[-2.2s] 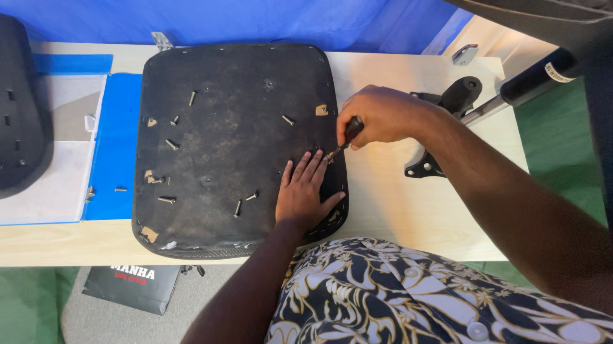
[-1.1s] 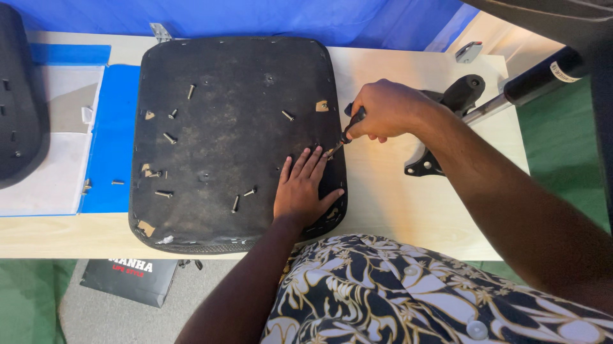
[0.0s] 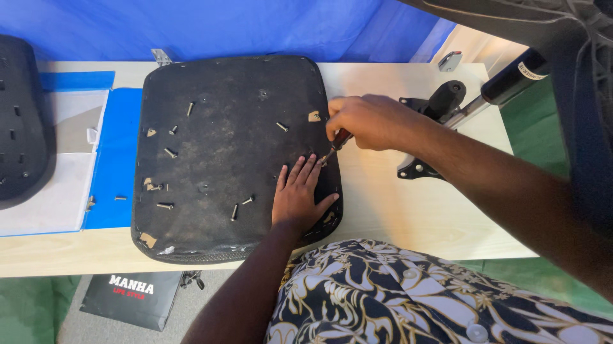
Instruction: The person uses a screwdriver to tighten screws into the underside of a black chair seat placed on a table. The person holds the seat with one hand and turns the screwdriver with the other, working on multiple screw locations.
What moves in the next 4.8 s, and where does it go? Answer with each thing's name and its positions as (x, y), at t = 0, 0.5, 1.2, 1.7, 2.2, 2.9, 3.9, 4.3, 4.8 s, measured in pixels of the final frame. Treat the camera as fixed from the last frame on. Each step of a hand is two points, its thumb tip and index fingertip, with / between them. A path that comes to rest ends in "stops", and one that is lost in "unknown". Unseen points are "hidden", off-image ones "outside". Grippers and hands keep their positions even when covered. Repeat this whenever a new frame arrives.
right hand: (355, 137)/(337, 140) (339, 149)/(352, 140) (344, 149)/(339, 140) (347, 140)/(349, 121) (342, 147)/(354, 131) (347, 147)/(343, 140) (348, 151)/(346, 139) (352, 152)/(348, 147) (361, 142)/(342, 148)

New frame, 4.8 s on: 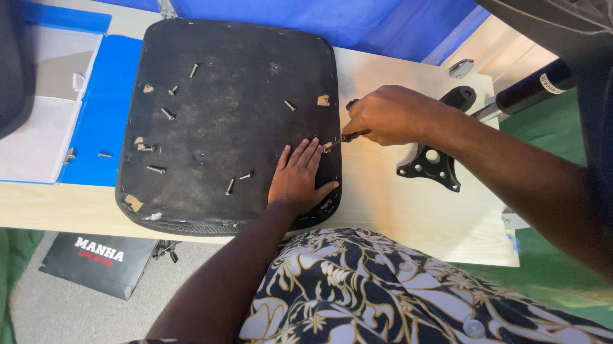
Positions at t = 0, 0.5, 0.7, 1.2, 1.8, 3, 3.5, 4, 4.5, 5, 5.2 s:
screwdriver with dark red and black handle: (354, 135) (353, 126) (354, 130) (351, 135) (350, 130) (350, 134) (348, 134) (343, 125) (347, 124) (342, 128) (343, 123)
right hand: (368, 134)/(346, 138) (353, 127)/(357, 109) (357, 131)/(370, 131) (362, 142)/(358, 136) (350, 131)/(349, 116) (361, 145)/(357, 137) (365, 131)/(346, 131) (335, 120)/(350, 101) (351, 118)/(361, 96) (344, 116)/(349, 103) (352, 113)/(351, 95)

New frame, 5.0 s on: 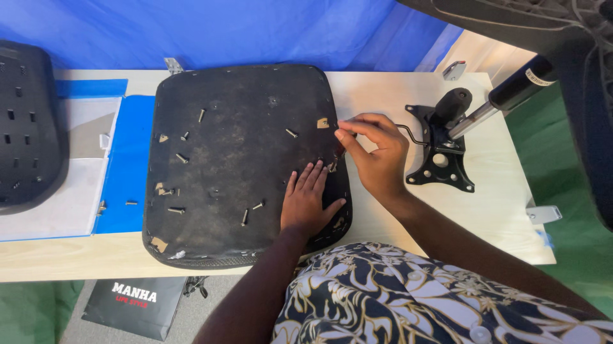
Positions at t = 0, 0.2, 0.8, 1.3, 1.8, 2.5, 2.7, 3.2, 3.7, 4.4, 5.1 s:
right hand: (341, 133)/(344, 121) (348, 130)/(344, 114) (348, 130)/(350, 110) (343, 131)/(341, 118) (351, 128)/(345, 113) (354, 131)/(347, 114) (346, 134)/(345, 119) (348, 135)/(343, 118) (345, 137)/(342, 119) stops

